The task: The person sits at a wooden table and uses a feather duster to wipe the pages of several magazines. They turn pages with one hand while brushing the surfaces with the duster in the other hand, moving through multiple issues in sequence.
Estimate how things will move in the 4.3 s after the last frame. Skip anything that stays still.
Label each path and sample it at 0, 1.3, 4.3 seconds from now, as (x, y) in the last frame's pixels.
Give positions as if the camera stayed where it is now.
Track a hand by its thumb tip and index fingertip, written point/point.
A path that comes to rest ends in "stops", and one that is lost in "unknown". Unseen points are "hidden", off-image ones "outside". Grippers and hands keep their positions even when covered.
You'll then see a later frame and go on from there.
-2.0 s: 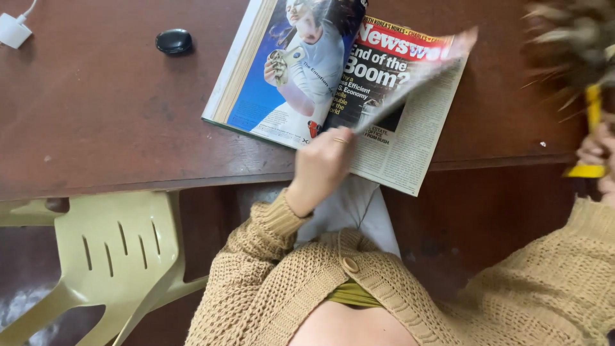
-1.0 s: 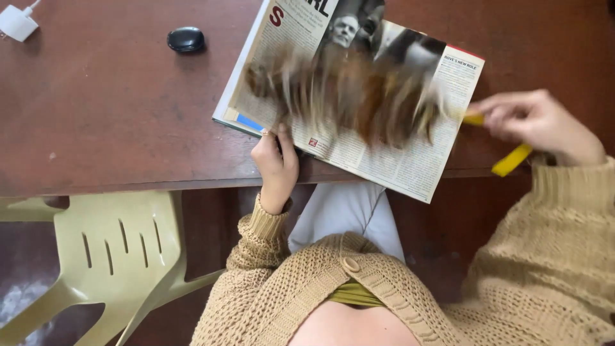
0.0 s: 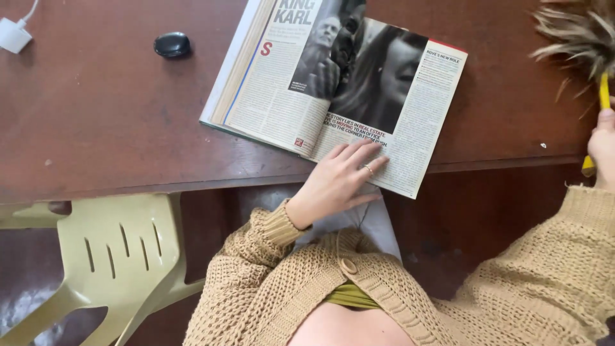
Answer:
feather duster with yellow handle: (588, 53) (422, 149) (593, 50)
left hand: (382, 197)/(386, 157) (265, 125)/(262, 140) (268, 120)/(263, 136)
right hand: (611, 107)/(606, 96) (521, 171)/(500, 163) (611, 100)/(590, 106)

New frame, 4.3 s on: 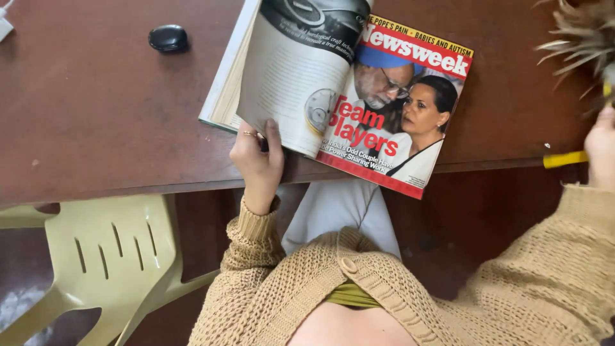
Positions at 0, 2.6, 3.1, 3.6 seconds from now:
feather duster with yellow handle: (591, 53) hidden hidden (576, 54)
left hand: (267, 122)/(262, 139) (391, 181)/(393, 152) (385, 171)/(397, 148) (276, 114)/(266, 134)

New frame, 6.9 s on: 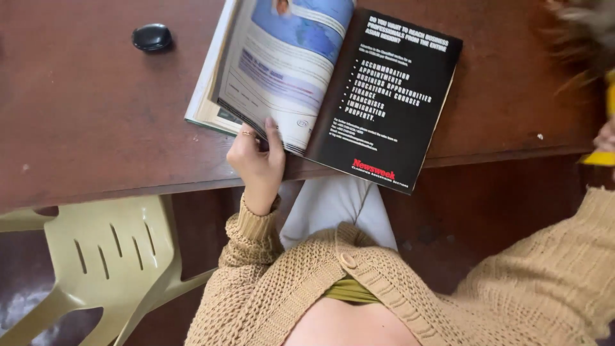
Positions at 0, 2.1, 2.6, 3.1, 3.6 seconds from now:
feather duster with yellow handle: (591, 48) hidden hidden (570, 49) (432, 86)
left hand: (268, 122)/(266, 138) (371, 186)/(379, 146) (378, 160)/(387, 140) (257, 109)/(257, 129) (237, 110)/(238, 135)

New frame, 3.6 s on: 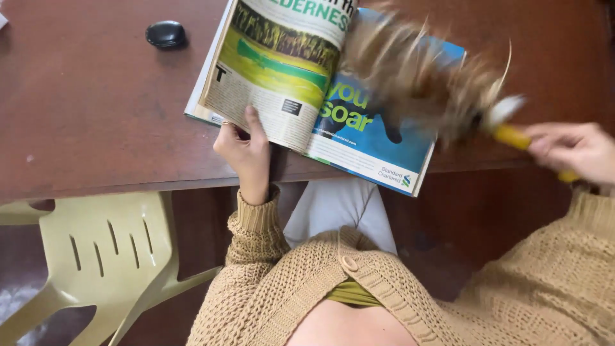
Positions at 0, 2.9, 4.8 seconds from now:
bound volume of Newsweek magazines: (329, 85) (328, 81) (342, 70)
feather duster with yellow handle: (437, 91) (503, 64) hidden
left hand: (250, 108)/(249, 133) (246, 116)/(239, 116) (386, 170)/(390, 134)
right hand: (539, 154)/(526, 136) (550, 135)/(539, 123) unknown

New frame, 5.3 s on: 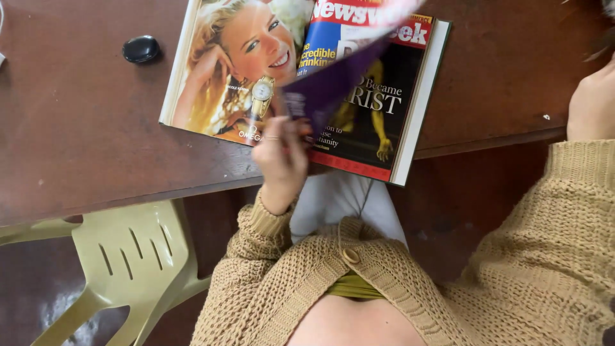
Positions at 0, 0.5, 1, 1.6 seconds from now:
bound volume of Newsweek magazines: (304, 77) (289, 83) (285, 86) (284, 89)
feather duster with yellow handle: hidden outside (359, 18) (372, 16)
left hand: (288, 129)/(294, 124) (214, 123)/(146, 135) (222, 127)/(161, 118) (221, 128)/(157, 125)

